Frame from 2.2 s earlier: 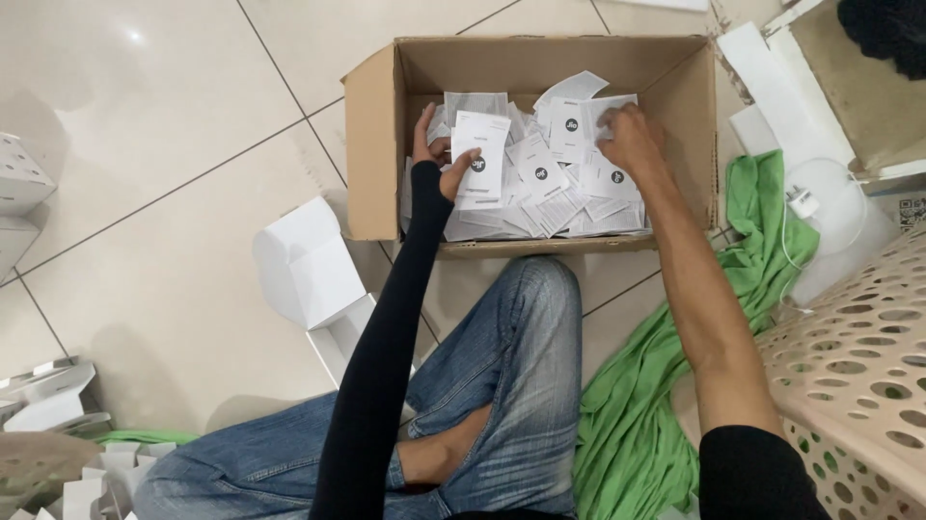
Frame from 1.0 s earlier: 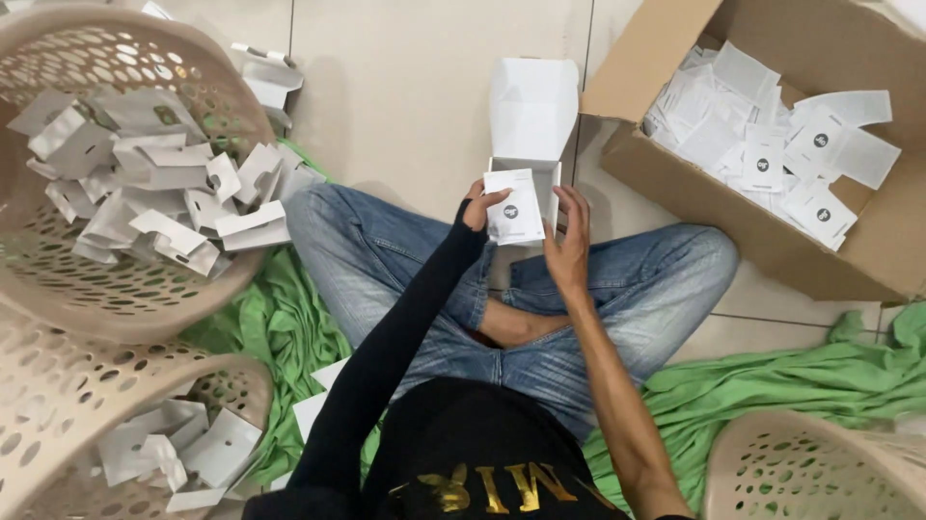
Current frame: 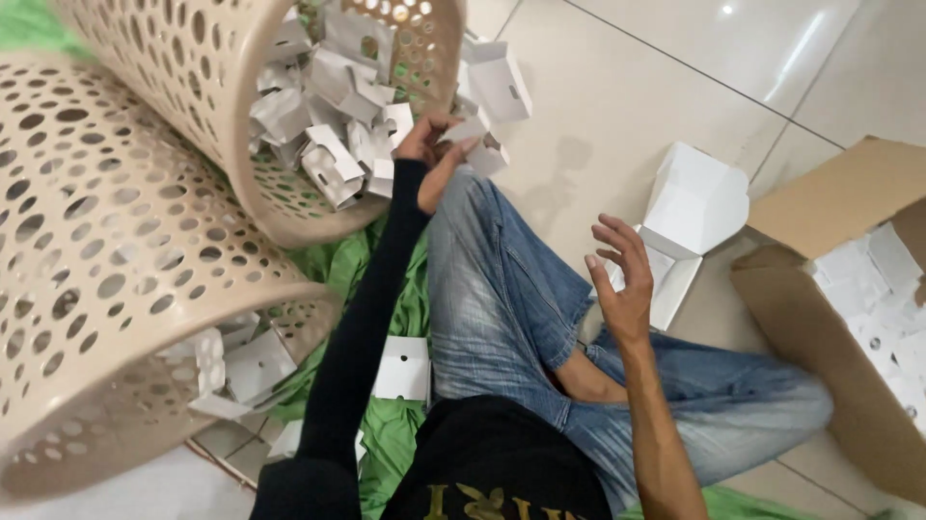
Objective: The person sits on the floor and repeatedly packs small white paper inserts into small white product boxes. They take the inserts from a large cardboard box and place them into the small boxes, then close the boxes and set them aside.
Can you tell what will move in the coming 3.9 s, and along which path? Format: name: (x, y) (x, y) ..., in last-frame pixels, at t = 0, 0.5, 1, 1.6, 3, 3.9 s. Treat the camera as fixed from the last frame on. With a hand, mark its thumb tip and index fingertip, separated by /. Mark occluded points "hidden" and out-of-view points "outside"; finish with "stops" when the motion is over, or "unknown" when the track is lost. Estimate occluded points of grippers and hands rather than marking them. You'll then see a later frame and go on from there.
small white product box: (671, 243) (671, 243) (669, 244) (671, 224) stops
folded white cardboard insert with slot: (475, 143) (668, 299) (652, 281) (656, 264) stops
white cardboard insert with round hole: (402, 368) (402, 368) (402, 368) (390, 357) (627, 343) (683, 246)
left hand: (468, 142)/(460, 126) (623, 307)/(648, 275) (626, 271)/(626, 268) (375, 311)/(374, 298) (600, 329)/(628, 284) (656, 238)/(639, 181)
right hand: (592, 254)/(594, 230) (685, 298)/(697, 270) (677, 271)/(677, 261) (422, 327)/(409, 312) (660, 399)/(682, 331) (698, 264)/(743, 235)

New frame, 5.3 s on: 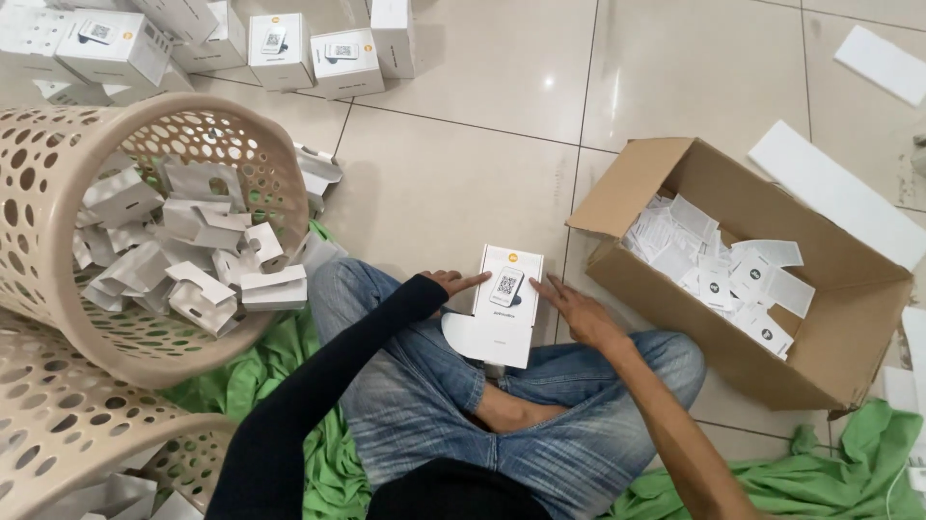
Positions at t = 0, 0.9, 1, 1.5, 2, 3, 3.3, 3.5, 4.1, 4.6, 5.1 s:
small white product box: (346, 62) (346, 62) (346, 62) (354, 71) (416, 161) (522, 287) (515, 302) (502, 299) (493, 256) (480, 253) (480, 253)
stack of white paper leaflets: hidden hidden hidden hidden hidden hidden hidden hidden hidden (676, 270) (703, 228)
left hand: (463, 317)/(485, 268) (433, 244)/(432, 204) (409, 198)/(400, 160) (375, 93)/(353, 57) (429, 148)/(404, 143) (494, 306)/(483, 308) (496, 320)/(501, 318) (504, 308)/(510, 300) (496, 290)/(497, 241) (586, 291)/(603, 251) (680, 230)/(685, 213)
right hand: (576, 314)/(533, 278) (480, 311)/(479, 278) (472, 302)/(469, 275) (476, 281)/(473, 261) (479, 267)/(491, 236) (536, 300)/(565, 289) (545, 294)/(561, 278) (543, 302)/(548, 285) (585, 288)/(580, 277) (682, 275)/(688, 261) (766, 288)/(771, 262)

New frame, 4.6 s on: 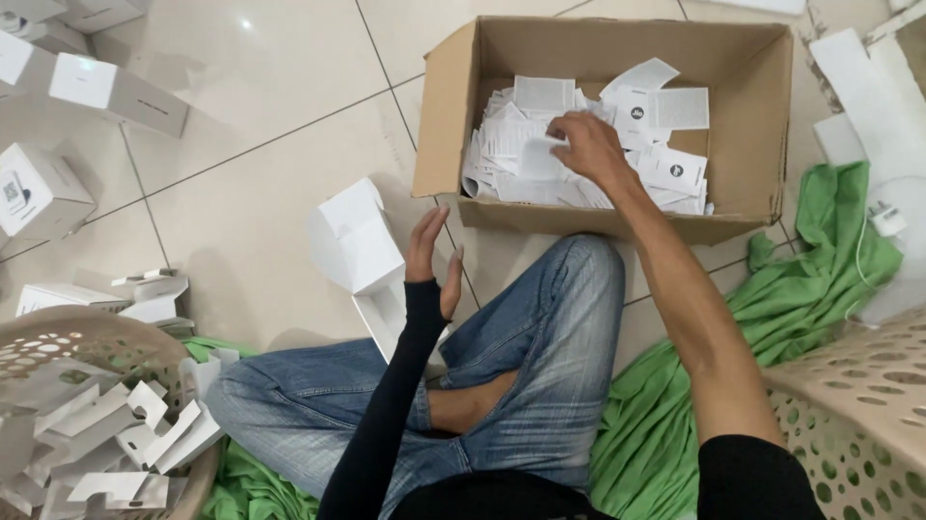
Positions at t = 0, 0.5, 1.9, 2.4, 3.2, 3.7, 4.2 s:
stack of white paper leaflets: (547, 153) (532, 110) (508, 139) (511, 139) (513, 139) (534, 133) (516, 134)
left hand: (457, 253)/(442, 208) (512, 125)/(510, 102) (512, 143)/(506, 133) (515, 139)/(511, 131) (516, 134)/(510, 121) (528, 129)/(531, 113) (510, 131)/(499, 102)
right hand: (555, 154)/(553, 137) (623, 128)/(612, 100) (612, 130)/(617, 112) (605, 117)/(606, 81) (608, 118)/(628, 77) (589, 110)/(589, 103) (605, 141)/(609, 98)

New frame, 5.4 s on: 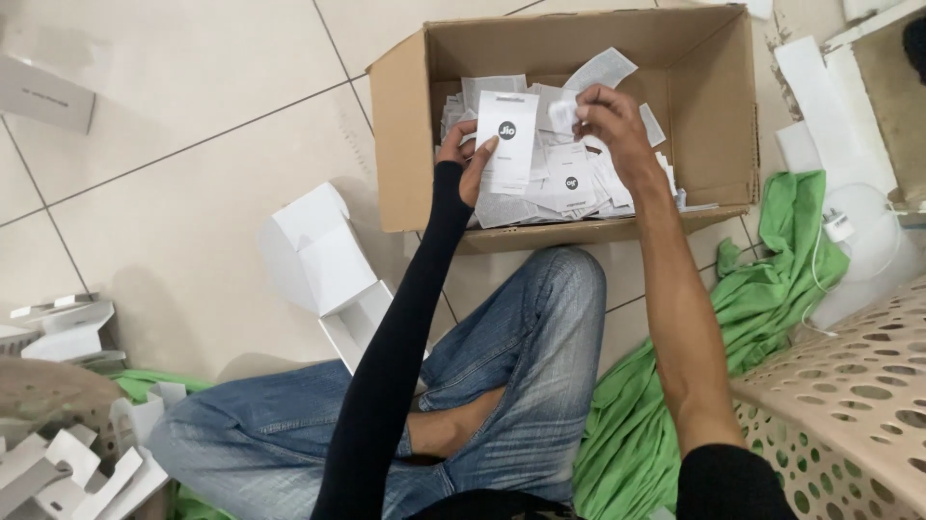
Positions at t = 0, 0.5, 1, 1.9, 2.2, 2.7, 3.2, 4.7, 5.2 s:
stack of white paper leaflets: (506, 140) (448, 265) (402, 269) (386, 288) stops
folded white cardboard insert with slot: (127, 487) (127, 487) (127, 487) outside outside outside outside outside outside
left hand: (492, 140)/(486, 127) (435, 287)/(416, 268) (370, 307)/(303, 298) outside outside (187, 505)/(154, 493) outside outside outside
right hand: (579, 112)/(576, 114) (470, 267)/(469, 260) (398, 319)/(390, 289) (149, 509)/(118, 517) (217, 519)/outside outside outside outside outside/(136, 497)

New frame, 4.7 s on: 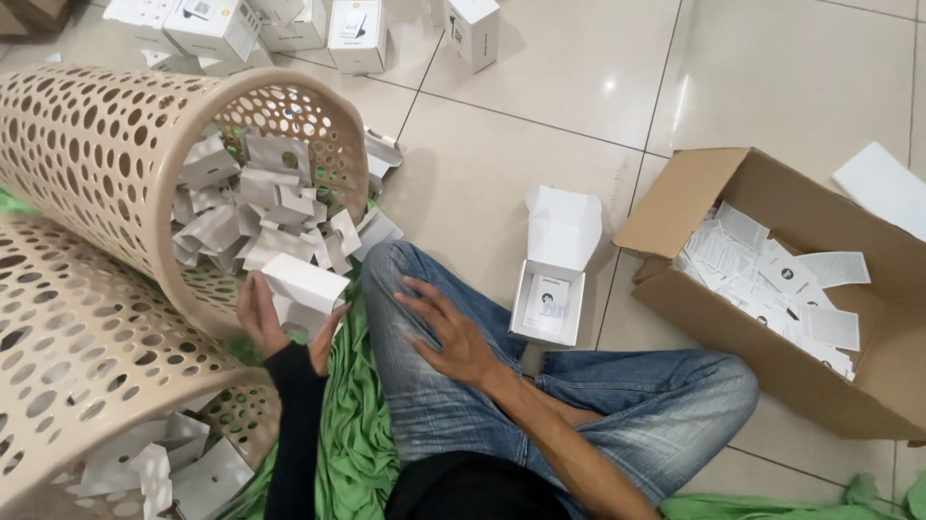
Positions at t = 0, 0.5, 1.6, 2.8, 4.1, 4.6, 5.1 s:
folded white cardboard insert with slot: (302, 292) (368, 297) (512, 329) (564, 294) stops
small folded white cardboard insert: hidden (366, 339) (355, 322) stops
white cardboard insert with round hole: hidden hidden hidden hidden (416, 447) (481, 416) (526, 418)
left hand: (345, 308)/(254, 273) (366, 310)/(342, 260) (493, 328)/(482, 291) (426, 366)/(425, 346) (367, 389)/(401, 384) (484, 380)/(497, 359) (507, 380)/(509, 331)
right hand: (409, 341)/(396, 295) (380, 339)/(392, 259) (521, 313)/(521, 285) (444, 295)/(436, 286) (428, 389)/(424, 381) (516, 376)/(506, 336) (556, 428)/(558, 381)

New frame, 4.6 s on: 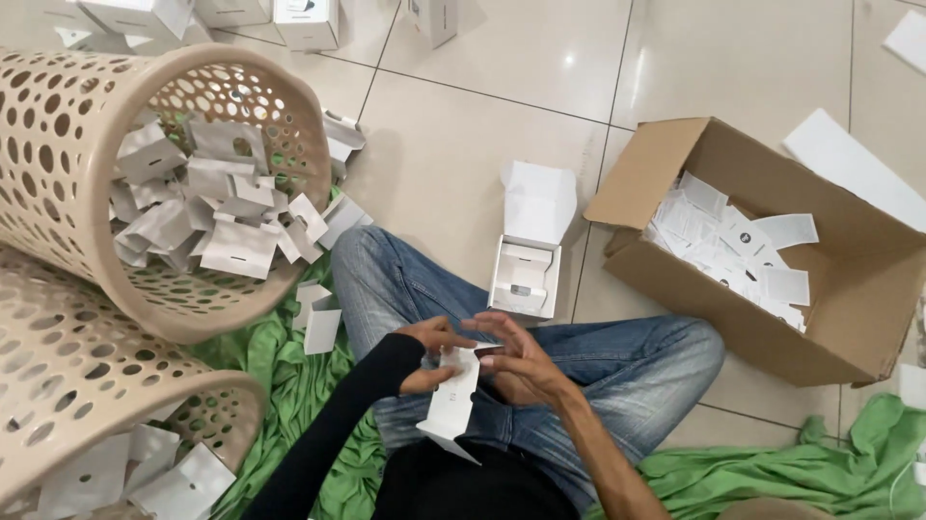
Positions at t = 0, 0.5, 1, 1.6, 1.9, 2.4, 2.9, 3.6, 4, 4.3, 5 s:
small white product box: (531, 241) (531, 241) (531, 241) (531, 241) (551, 240) (551, 256) (541, 255) (530, 266) hidden hidden hidden
small white product box: (431, 19) (431, 19) (431, 19) (431, 19) (431, 19) (431, 19) (431, 19) (431, 19) (431, 19) (431, 19) (506, 41)
white cardboard insert with round hole: (454, 397) (500, 396) (551, 317) (553, 253) (548, 262) hidden hidden hidden hidden hidden hidden
left hand: (455, 362)/(468, 340) (479, 360)/(480, 312) (512, 322)/(519, 274) (533, 250)/(512, 207) (544, 208)/(520, 183) (518, 258)/(525, 213) (527, 257)/(516, 217) (517, 292)/(517, 307) (509, 258)/(539, 214) (477, 164)/(485, 126) (500, 87)/(475, 17)
right hand: (487, 356)/(476, 316) (529, 404)/(530, 358) (590, 342)/(595, 281) (585, 263)/(611, 222) (573, 210)/(587, 200) (577, 241)/(578, 221) (567, 265)/(569, 225) (547, 302)/(533, 298) (516, 291)/(520, 248) (520, 274)/(518, 255) (511, 277)/(513, 256)

